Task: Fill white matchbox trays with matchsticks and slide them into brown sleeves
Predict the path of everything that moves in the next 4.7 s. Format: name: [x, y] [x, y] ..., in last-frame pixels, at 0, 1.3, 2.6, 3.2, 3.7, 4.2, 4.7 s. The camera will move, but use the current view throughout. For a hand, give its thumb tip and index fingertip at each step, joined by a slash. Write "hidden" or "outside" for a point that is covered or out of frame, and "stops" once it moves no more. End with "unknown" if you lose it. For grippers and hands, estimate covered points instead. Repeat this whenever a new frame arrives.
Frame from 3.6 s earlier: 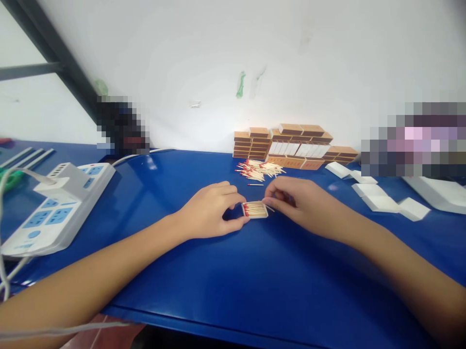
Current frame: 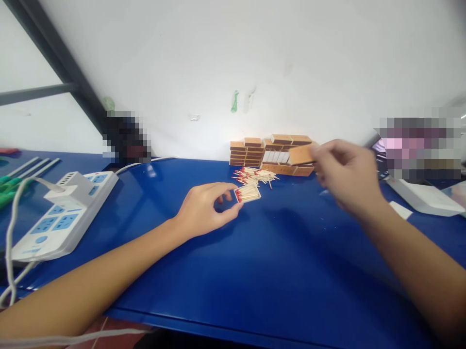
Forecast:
brown matchbox sleeve: [301, 154] [243, 195] [232, 140] [239, 140] stops
white matchbox tray: [322, 174] [322, 174] [322, 174] [322, 174] [324, 176] [259, 213] [242, 212]
left hand: [239, 205]/[238, 191] [240, 204]/[242, 183] [231, 200]/[234, 188] [233, 203]/[234, 199] [234, 204]/[235, 200] [246, 224]/[242, 203] [242, 222]/[238, 211]
right hand: [311, 148]/[316, 161] [245, 212]/[238, 191] [232, 147]/[229, 141] [308, 152]/[306, 153] [321, 181]/[331, 180] [263, 221]/[270, 212] [246, 186]/[255, 186]

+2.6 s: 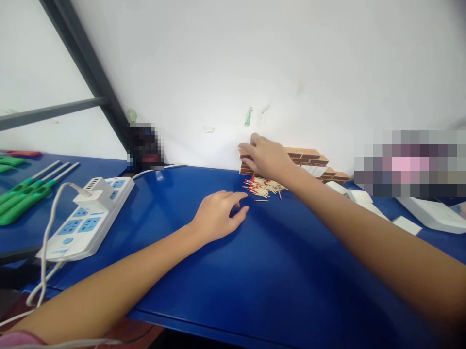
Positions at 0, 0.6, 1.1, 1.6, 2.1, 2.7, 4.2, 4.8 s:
white matchbox tray: [336, 187] [336, 187] [335, 189] [276, 222] [258, 221] [258, 221] [260, 223] [262, 223]
small bunch of matchsticks: hidden hidden hidden hidden [257, 188] [261, 196] [258, 221] [259, 223]
left hand: [246, 208]/[248, 197] [248, 212]/[248, 207] [248, 212]/[248, 208] [260, 232]/[255, 212] [256, 231]/[252, 220] [256, 230]/[253, 219] [261, 232]/[252, 223] [257, 233]/[253, 223]
right hand: [245, 158]/[242, 151] [320, 166]/[318, 166] [331, 193]/[341, 192] [278, 230]/[283, 222] [258, 195]/[267, 195] [262, 200]/[268, 200] [260, 222]/[266, 224] [270, 223]/[266, 224]

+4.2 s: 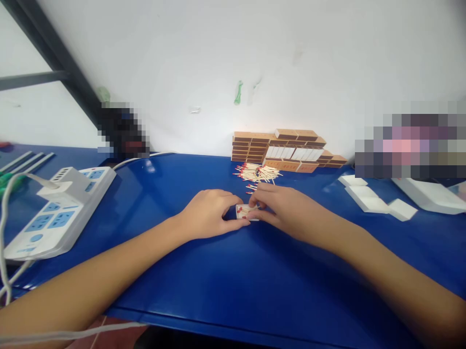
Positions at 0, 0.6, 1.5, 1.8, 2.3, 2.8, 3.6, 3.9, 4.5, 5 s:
small bunch of matchsticks: [247, 210] [248, 212] [248, 215] [248, 215] [248, 217] [247, 219] [250, 223] stops
small bunch of matchsticks: hidden hidden [255, 193] [255, 193] [255, 193] [255, 193] [256, 198] [257, 198] [259, 200] [262, 200]
right hand: [249, 211]/[255, 213] [259, 212]/[256, 213] [256, 216]/[262, 222] [254, 215]/[260, 220] [252, 216]/[254, 220] [250, 216]/[252, 222] [265, 196]/[271, 200] [258, 200]/[262, 200] [266, 200]/[271, 206] [269, 201]/[274, 206]

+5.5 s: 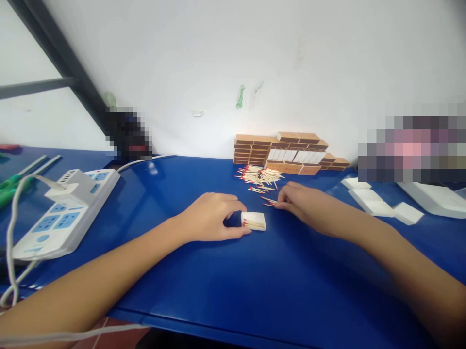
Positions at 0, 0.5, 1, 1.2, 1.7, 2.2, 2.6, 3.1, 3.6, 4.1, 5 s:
small bunch of matchsticks: [270, 202] [260, 214] [255, 218] [254, 218] [256, 216] [255, 216] [253, 217] hidden hidden hidden hidden
right hand: [277, 202]/[284, 209] [265, 213]/[268, 218] [260, 217]/[263, 221] [262, 215]/[265, 221] [265, 217]/[267, 226] [270, 212]/[263, 219] [256, 216]/[257, 221] [254, 218]/[260, 223] [255, 221]/[260, 226] [261, 216]/[266, 222] [258, 221]/[263, 225]

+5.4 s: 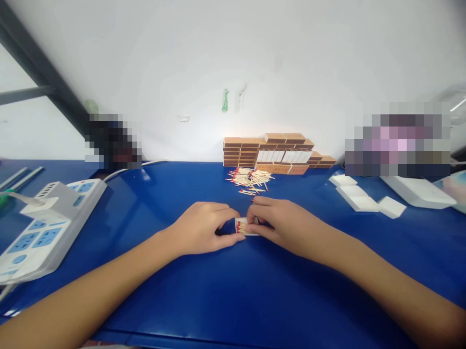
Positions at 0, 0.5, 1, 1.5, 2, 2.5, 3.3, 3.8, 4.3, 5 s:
small bunch of matchsticks: hidden hidden hidden [257, 207] [266, 203] [258, 207] [245, 223] [247, 222] [246, 222] hidden
right hand: [247, 227]/[253, 231] [250, 220]/[259, 228] [251, 217]/[253, 224] [262, 206]/[267, 208] [273, 201]/[278, 207] [262, 206]/[267, 211] [253, 222]/[255, 227] [250, 221]/[254, 225] [253, 217]/[255, 225] [249, 223]/[254, 229]

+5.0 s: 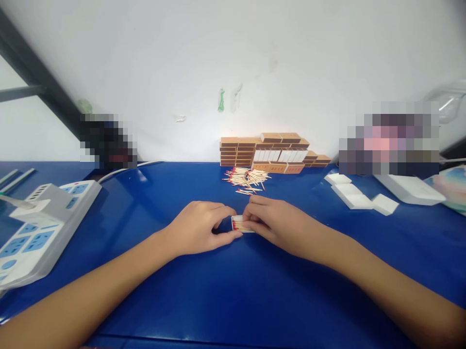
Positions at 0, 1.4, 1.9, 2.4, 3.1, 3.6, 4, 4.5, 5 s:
white matchbox tray: [243, 224] [242, 221] [242, 220] [243, 221] [243, 222] [242, 221] [243, 222] [241, 216] [239, 211]
small bunch of matchsticks: [244, 192] [245, 195] [255, 203] [257, 198] [243, 215] hidden hidden hidden hidden
left hand: [240, 233]/[234, 223] [238, 231]/[236, 216] [237, 229]/[236, 216] [237, 230]/[237, 216] [239, 232]/[236, 218] [239, 231]/[236, 216] [239, 231]/[236, 217] [238, 227]/[233, 215] [238, 222]/[233, 213]
right hand: [246, 221]/[251, 228] [247, 194]/[252, 198] [259, 200]/[264, 207] [258, 196]/[266, 201] [250, 211]/[252, 218] [261, 195]/[263, 197] [254, 197]/[258, 203] [245, 198]/[241, 201] [238, 208]/[239, 213]

